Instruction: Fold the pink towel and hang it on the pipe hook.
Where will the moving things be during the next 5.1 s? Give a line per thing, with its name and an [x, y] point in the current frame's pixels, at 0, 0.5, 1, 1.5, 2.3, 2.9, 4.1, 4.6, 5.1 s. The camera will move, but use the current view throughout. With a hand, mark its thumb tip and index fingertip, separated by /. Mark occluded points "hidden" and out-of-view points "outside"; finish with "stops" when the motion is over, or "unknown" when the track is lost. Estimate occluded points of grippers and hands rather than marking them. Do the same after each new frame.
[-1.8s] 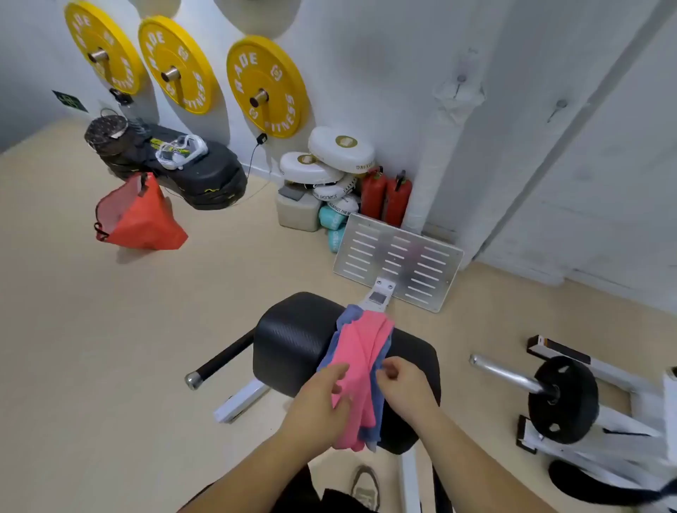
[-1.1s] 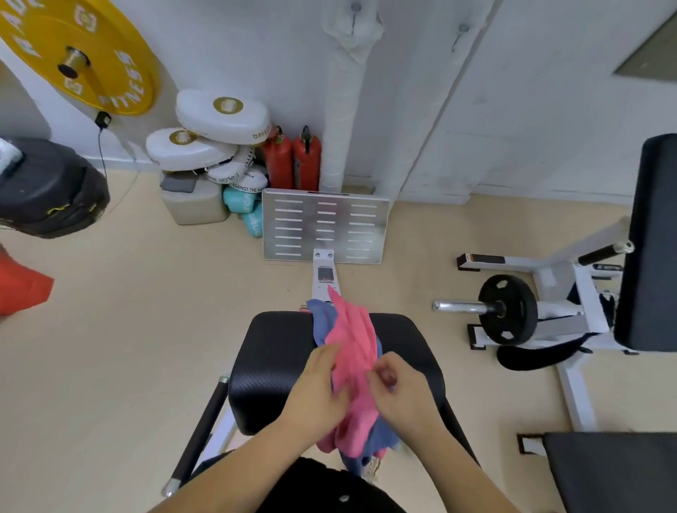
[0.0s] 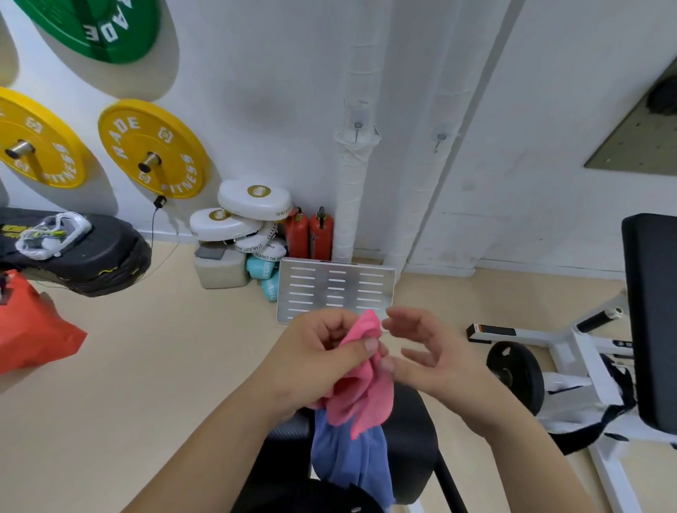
pink towel: [362, 383] [348, 343] [322, 340] [295, 322] [321, 333] [325, 296] outside [325, 424] [324, 409]
left hand: [373, 338]/[378, 335] [345, 285]/[352, 287] [336, 293]/[338, 300] [314, 277]/[318, 285] [285, 261]/[292, 264] [230, 263]/[221, 270] outside [260, 370]/[260, 381] [270, 370]/[272, 374]
right hand: [379, 369]/[382, 323] [405, 346]/[391, 324] [346, 352]/[336, 342] [321, 311]/[317, 306] [402, 346]/[405, 350] [425, 296]/[425, 291] outside [383, 372]/[375, 375] [372, 376]/[373, 384]

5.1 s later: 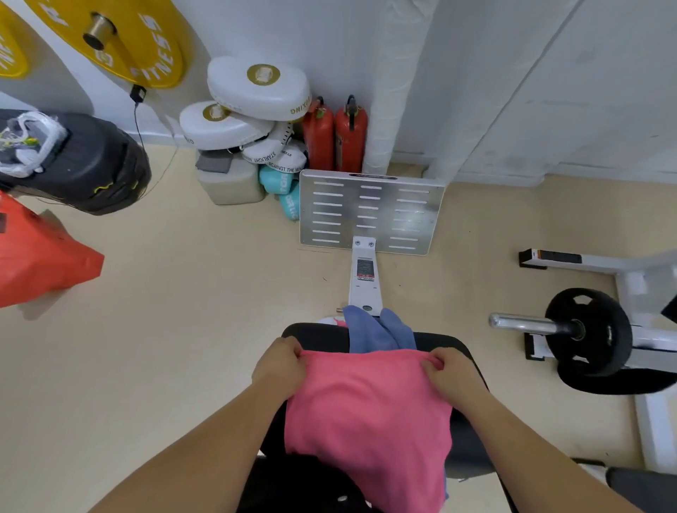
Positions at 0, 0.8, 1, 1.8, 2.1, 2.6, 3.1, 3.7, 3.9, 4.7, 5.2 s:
pink towel: [370, 415] [376, 427] [391, 462] outside outside [434, 485] [380, 428] [341, 510] [342, 488] [344, 432] [336, 434]
left hand: [298, 355]/[302, 358] [312, 360]/[305, 363] [311, 396]/[307, 400] outside [258, 509]/outside [248, 424]/[246, 422] [222, 390]/[227, 391] outside [236, 486]/[240, 499] [259, 407]/[262, 391] [243, 412]/[240, 414]
right hand: [428, 364]/[429, 374] [449, 374]/[444, 366] [474, 416]/[479, 419] outside outside [625, 493]/[626, 500] [540, 436]/[543, 435] outside [437, 502]/outside [404, 390]/[409, 386] [411, 399]/[414, 404]

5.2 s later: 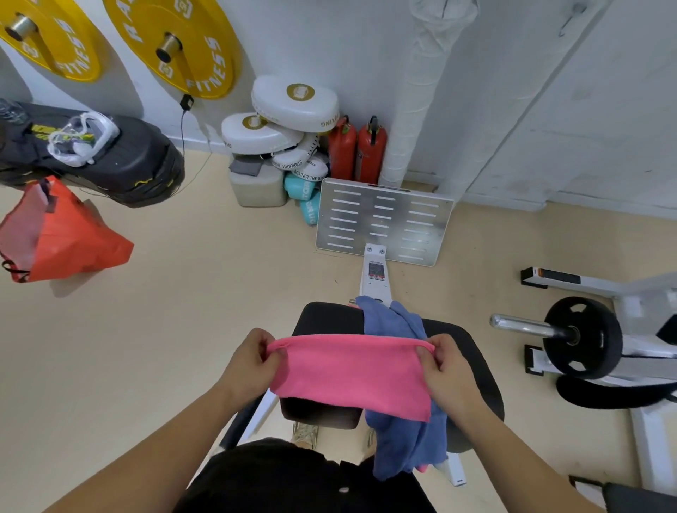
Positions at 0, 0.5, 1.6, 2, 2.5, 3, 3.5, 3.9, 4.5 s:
pink towel: [354, 373] [289, 376] [312, 371] [318, 367] [339, 370] [341, 370] [325, 438] [339, 498] [88, 263]
left hand: [276, 350]/[273, 352] [239, 338]/[233, 340] [289, 372]/[280, 366] [307, 373]/[301, 359] [335, 377]/[335, 343] [329, 379]/[349, 348] [304, 450]/[327, 391] outside/[288, 477] [47, 271]/[27, 228]
right hand: [420, 349]/[423, 353] [345, 355]/[341, 353] [314, 395]/[322, 351] [321, 389]/[325, 349] [361, 390]/[341, 356] [355, 384]/[360, 352] [340, 452]/[354, 415] [380, 493]/[386, 471] [142, 255]/[140, 226]

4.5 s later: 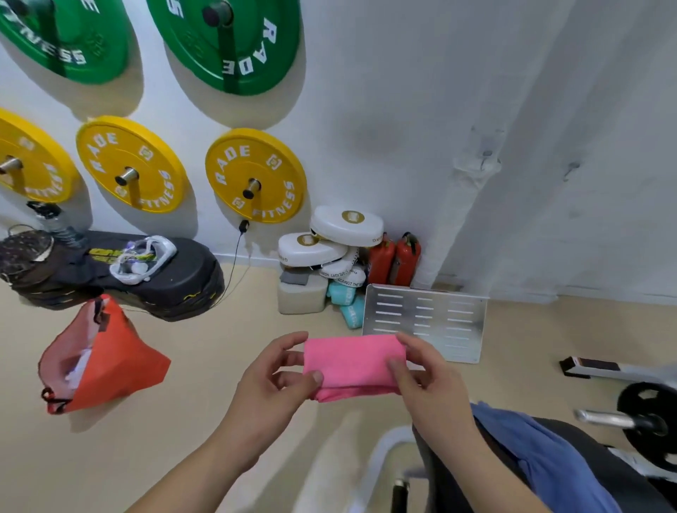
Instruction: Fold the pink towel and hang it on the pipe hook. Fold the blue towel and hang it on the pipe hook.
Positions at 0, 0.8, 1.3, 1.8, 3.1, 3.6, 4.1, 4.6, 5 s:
pink towel: [354, 366] [439, 101] outside outside outside outside outside hidden hidden
left hand: [318, 376]/[312, 338] [407, 100]/[415, 79] outside outside outside outside outside [483, 118]/[494, 113] [449, 235]/[463, 233]
right hand: [391, 356]/[394, 331] [468, 112]/[476, 98] outside outside outside outside outside [508, 115]/[503, 123] [492, 240]/[490, 244]

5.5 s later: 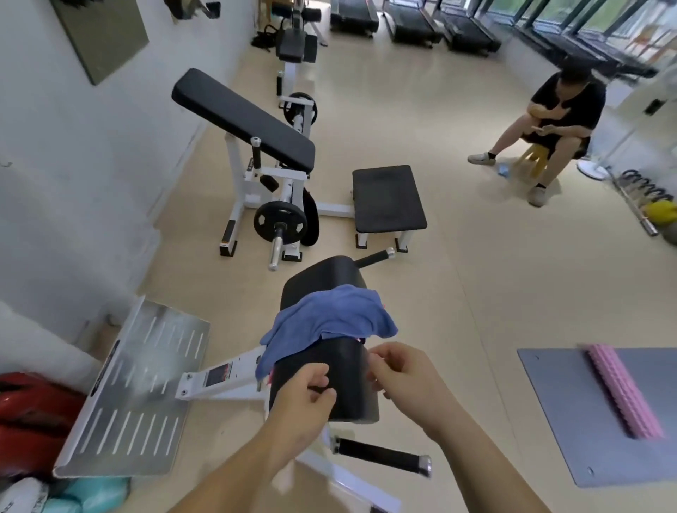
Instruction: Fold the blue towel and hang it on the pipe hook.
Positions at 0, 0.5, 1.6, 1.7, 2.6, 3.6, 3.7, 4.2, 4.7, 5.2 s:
blue towel: [326, 319] [326, 319] [368, 295] [366, 299] [428, 348] [309, 271] [318, 266] [379, 315] [412, 331] [370, 336]
left hand: [331, 390]/[328, 366] [357, 317]/[346, 309] [379, 271]/[385, 269] [383, 272]/[387, 269] [456, 370]/[462, 351] [347, 251]/[332, 246] [380, 249]/[364, 235] [441, 350]/[443, 340] [470, 364]/[478, 364] [389, 385]/[394, 378]
right hand: [377, 361]/[370, 372] [400, 325]/[395, 320] [407, 307]/[385, 283] [408, 304]/[382, 267] [466, 357]/[455, 341] [355, 131]/[359, 131] [374, 130]/[378, 126] [420, 240]/[418, 244] [442, 261]/[445, 265] [374, 260]/[376, 265]

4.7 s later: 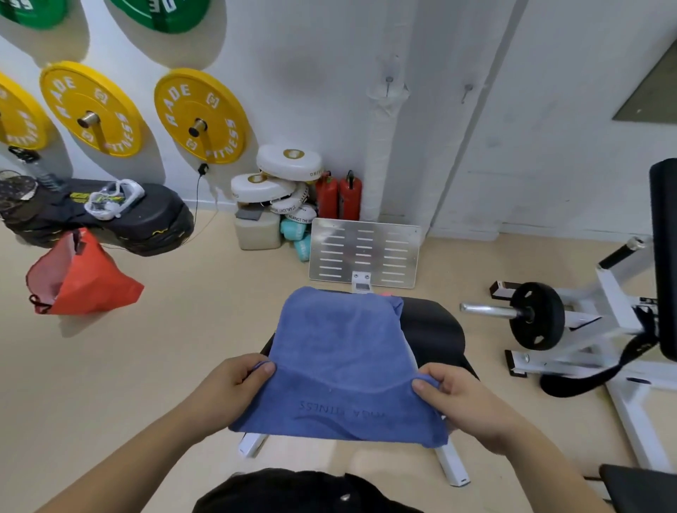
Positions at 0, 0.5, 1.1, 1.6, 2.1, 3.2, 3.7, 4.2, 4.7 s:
blue towel: [342, 370] [347, 325] [339, 306] [339, 315] [338, 295] [363, 235] [360, 229] [360, 202] [344, 302]
left hand: [267, 362]/[269, 385] [276, 296]/[283, 308] [281, 270]/[284, 276] [295, 285]/[295, 289] [296, 264]/[298, 263] [268, 199]/[277, 198] [267, 198]/[279, 189] [274, 200]/[274, 195] [267, 326]/[269, 329]
right hand: [413, 381]/[414, 397] [416, 308]/[409, 310] [380, 270]/[381, 278] [373, 287]/[374, 285] [375, 270]/[376, 269] [436, 223]/[446, 220] [445, 208]/[439, 200] [440, 193]/[435, 194] [410, 329]/[412, 333]

